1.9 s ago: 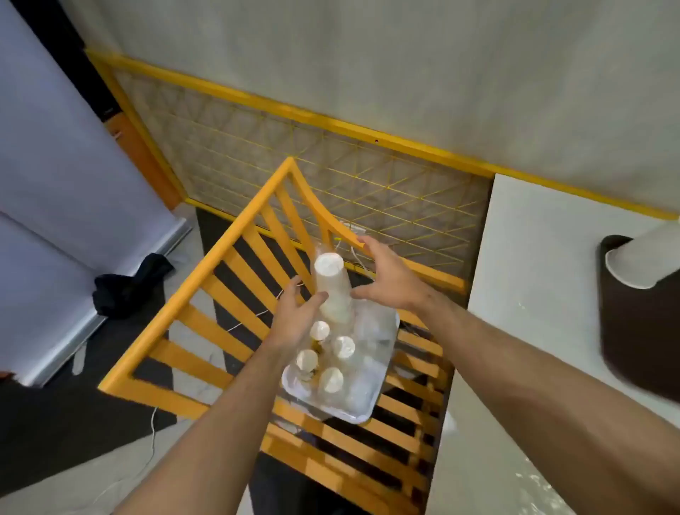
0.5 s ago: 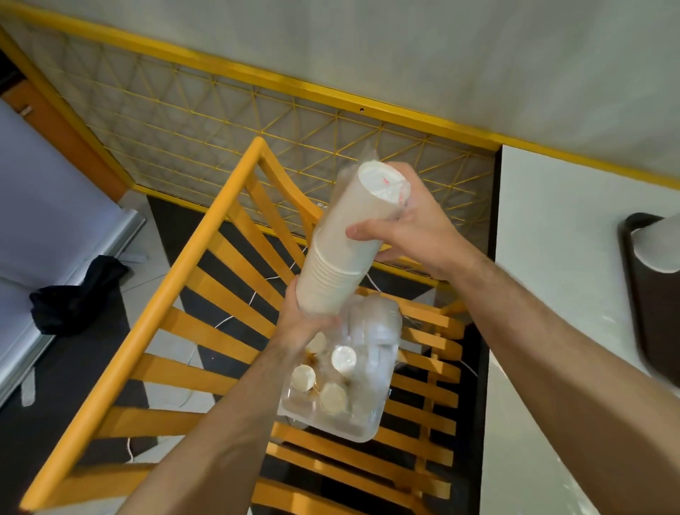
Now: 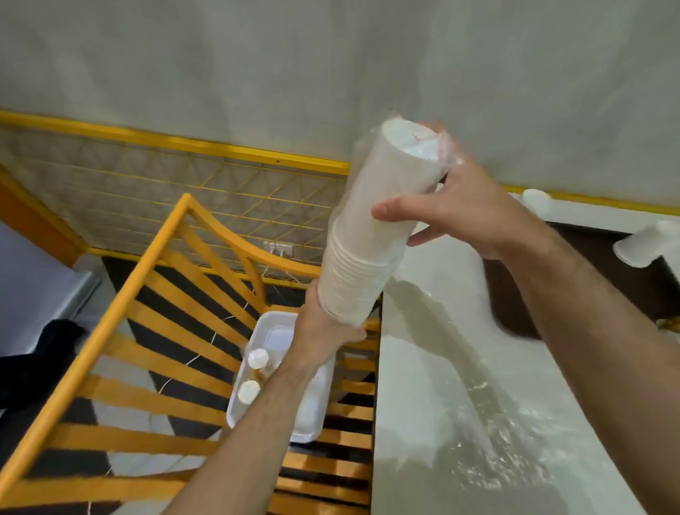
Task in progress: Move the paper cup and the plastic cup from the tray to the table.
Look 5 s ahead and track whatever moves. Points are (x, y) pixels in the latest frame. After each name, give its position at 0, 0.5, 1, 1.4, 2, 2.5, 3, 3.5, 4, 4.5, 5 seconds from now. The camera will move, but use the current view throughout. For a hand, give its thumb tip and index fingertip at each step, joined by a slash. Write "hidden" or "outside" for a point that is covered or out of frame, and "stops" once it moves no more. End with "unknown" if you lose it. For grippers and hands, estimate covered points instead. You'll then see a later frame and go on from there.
tall wrapped stack of white paper cups: (377, 223) (469, 261) (463, 256) (475, 266) (467, 276) stops
wrapped stack of yellow printed cups: (252, 393) (252, 393) (252, 393) (252, 393) (252, 393) (252, 393) (257, 393) (261, 395) (255, 386) (246, 366) (394, 401)
wrapped stack of yellow printed cups: (260, 364) (260, 364) (260, 364) (260, 364) (260, 364) (260, 364) (258, 367) (262, 366) (258, 351) (263, 316) (441, 364)
left hand: (370, 331)/(330, 276) (470, 361)/(439, 319) (477, 352)/(450, 317) (443, 363)/(408, 318) (334, 398)/(332, 378) (246, 396)/(233, 385) (268, 395)/(253, 378) (269, 398)/(254, 377) (255, 391)/(243, 375) (244, 374)/(229, 349) (407, 422)/(390, 381)
right hand: (374, 210)/(396, 138) (531, 259)/(535, 192) (513, 256)/(519, 192) (507, 261)/(518, 198) (407, 356)/(407, 365) (268, 366)/(249, 356) (259, 377)/(249, 348) (257, 371)/(257, 348) (255, 365)/(255, 336) (261, 332)/(261, 297) (450, 392)/(443, 343)

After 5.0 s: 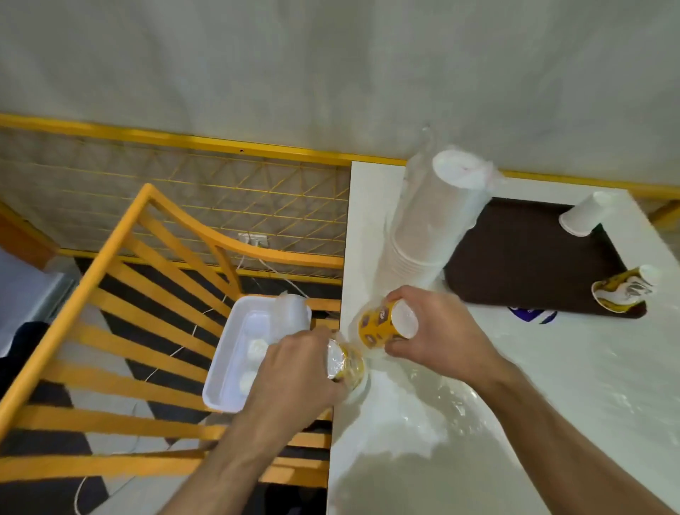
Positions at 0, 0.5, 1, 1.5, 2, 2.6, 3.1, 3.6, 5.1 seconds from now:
wrapped stack of yellow printed cups: (345, 363) (402, 329) (402, 318) (398, 324) stops
wrapped stack of yellow printed cups: (382, 324) (443, 311) (440, 306) (447, 303) (453, 300) stops
short wrapped stack of white cups: (250, 383) (250, 383) (250, 383) (250, 383) (250, 383) (250, 384) (256, 384) (240, 372) (435, 353)
short wrapped stack of white cups: (258, 351) (258, 351) (258, 351) (258, 351) (258, 351) (257, 353) (256, 355) (242, 342) (478, 345)
left hand: (350, 376)/(336, 342) (416, 338)/(403, 304) (428, 356)/(396, 295) (360, 369)/(359, 351) (237, 408)/(235, 379) (263, 394)/(250, 367) (263, 389)/(249, 367) (245, 380)/(232, 363) (464, 389)/(443, 351)
right hand: (389, 348)/(384, 305) (447, 324)/(446, 293) (437, 337)/(441, 282) (436, 326)/(441, 336) (275, 350)/(257, 329) (259, 368)/(251, 342) (251, 365)/(248, 344) (240, 355)/(240, 327) (469, 367)/(475, 329)

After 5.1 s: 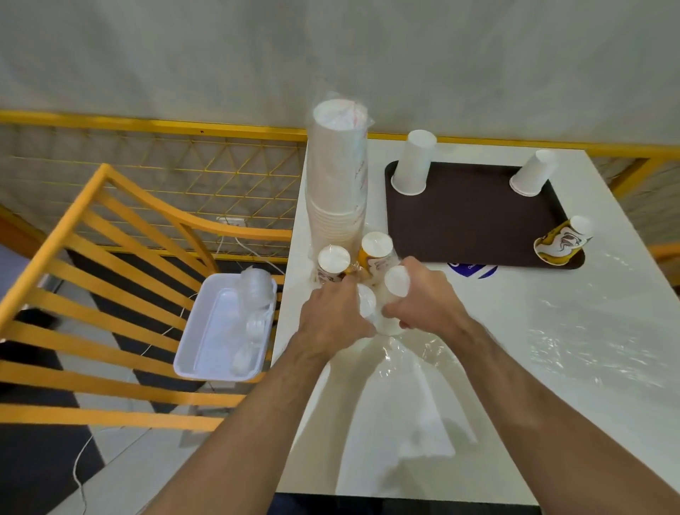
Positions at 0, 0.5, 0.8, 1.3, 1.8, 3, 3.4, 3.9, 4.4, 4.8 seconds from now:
short wrapped stack of white cups: (363, 304) (360, 311) (356, 323) stops
wrapped pack of clear plastic lids: (245, 359) (245, 359) (245, 359) (245, 359) (248, 356) (176, 321) (144, 254) (281, 261) (415, 244) (477, 189)
wrapped pack of clear plastic lids: (256, 326) (256, 326) (256, 326) (256, 326) (259, 327) (232, 306) (222, 247) (370, 217) (486, 245) (583, 215)
left hand: (375, 329)/(356, 295) (381, 352)/(364, 271) (296, 312)/(298, 303) (223, 361)/(212, 346) (256, 355)/(245, 349) (167, 315)/(178, 310) (111, 251)/(163, 236) (253, 264)/(298, 230) (408, 236)/(415, 219) (479, 176)/(482, 166)
right hand: (385, 311)/(394, 277) (387, 315)/(399, 248) (349, 245)/(344, 250) (229, 304)/(236, 304) (237, 325)/(261, 314) (225, 295)/(239, 299) (212, 249)/(225, 228) (346, 235)/(379, 189) (502, 244)/(491, 191) (642, 210)/(543, 201)

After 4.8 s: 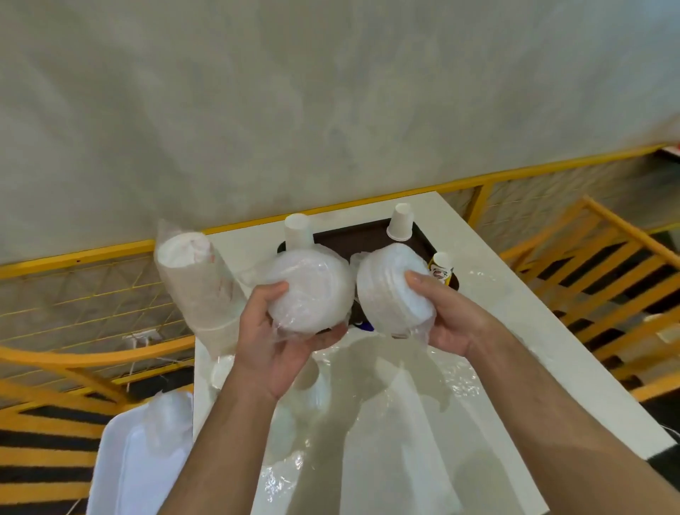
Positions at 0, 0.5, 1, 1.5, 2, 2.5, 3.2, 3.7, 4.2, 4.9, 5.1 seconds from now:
wrapped pack of clear plastic lids: (309, 291) (434, 279) (496, 292) (497, 287) (494, 295) hidden hidden hidden hidden hidden hidden
wrapped pack of clear plastic lids: (394, 289) (500, 287) (553, 285) (540, 290) (536, 296) (540, 289) stops
wrapped pack of clear plastic lids: (172, 416) (172, 416) (172, 416) (172, 416) (172, 416) (172, 416) (172, 416) (172, 416) (165, 416) (50, 425) (31, 425)
left hand: (300, 287)/(315, 266) (427, 268)/(434, 271) (498, 283)/(491, 290) (498, 290)/(474, 281) (487, 296)/(464, 291) (498, 303)/(493, 297) (182, 431)/(198, 417) (117, 469)/(113, 458) (140, 469)/(137, 465) (56, 406)/(96, 389) (56, 399)/(100, 371)
right hand: (414, 288)/(375, 276) (498, 278)/(475, 276) (556, 285)/(542, 280) (542, 290)/(539, 291) (541, 294)/(547, 297) (538, 273)/(527, 268) (178, 380)/(175, 396) (133, 450)/(128, 399) (171, 435)/(152, 414) (54, 434)/(78, 370) (55, 432)/(41, 390)

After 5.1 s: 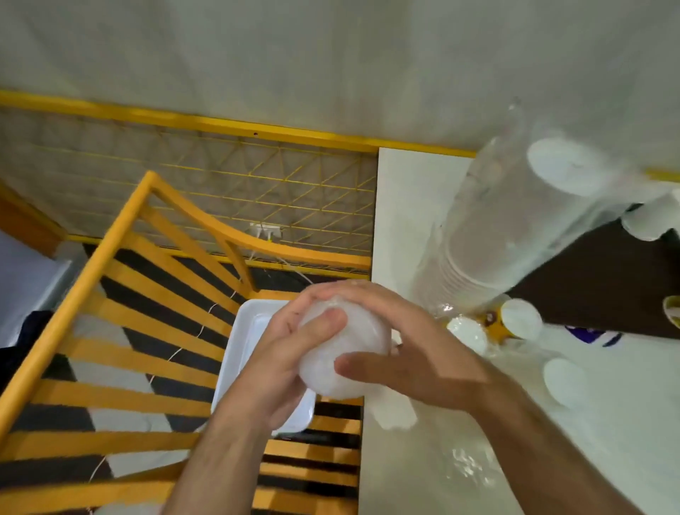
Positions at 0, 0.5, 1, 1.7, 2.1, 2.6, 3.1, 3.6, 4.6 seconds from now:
wrapped pack of clear plastic lids: (343, 348) outside outside outside outside outside outside stops
left hand: (357, 320)/(357, 287) outside outside (671, 424)/(659, 370) (669, 426)/(657, 370) outside (643, 458)/(667, 447) (276, 389)/(282, 368) (293, 346)/(285, 306)
right hand: (329, 352)/(316, 291) outside outside outside outside outside outside (338, 327)/(345, 288) (338, 314)/(345, 295)

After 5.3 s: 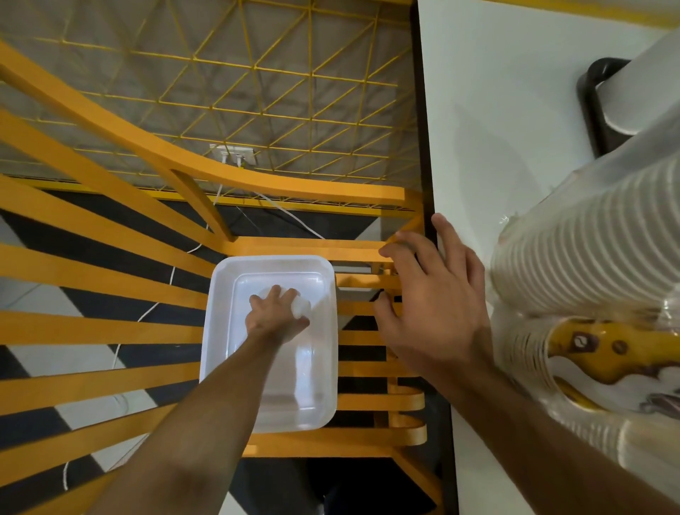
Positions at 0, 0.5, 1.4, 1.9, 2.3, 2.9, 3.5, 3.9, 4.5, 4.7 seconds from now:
wrapped pack of clear plastic lids: (289, 308) (287, 312) hidden hidden hidden outside outside outside hidden hidden
left hand: (311, 319)/(296, 290) (279, 280)/(275, 273) unknown
right hand: (379, 290)/(384, 251) (375, 277)/(384, 241) unknown

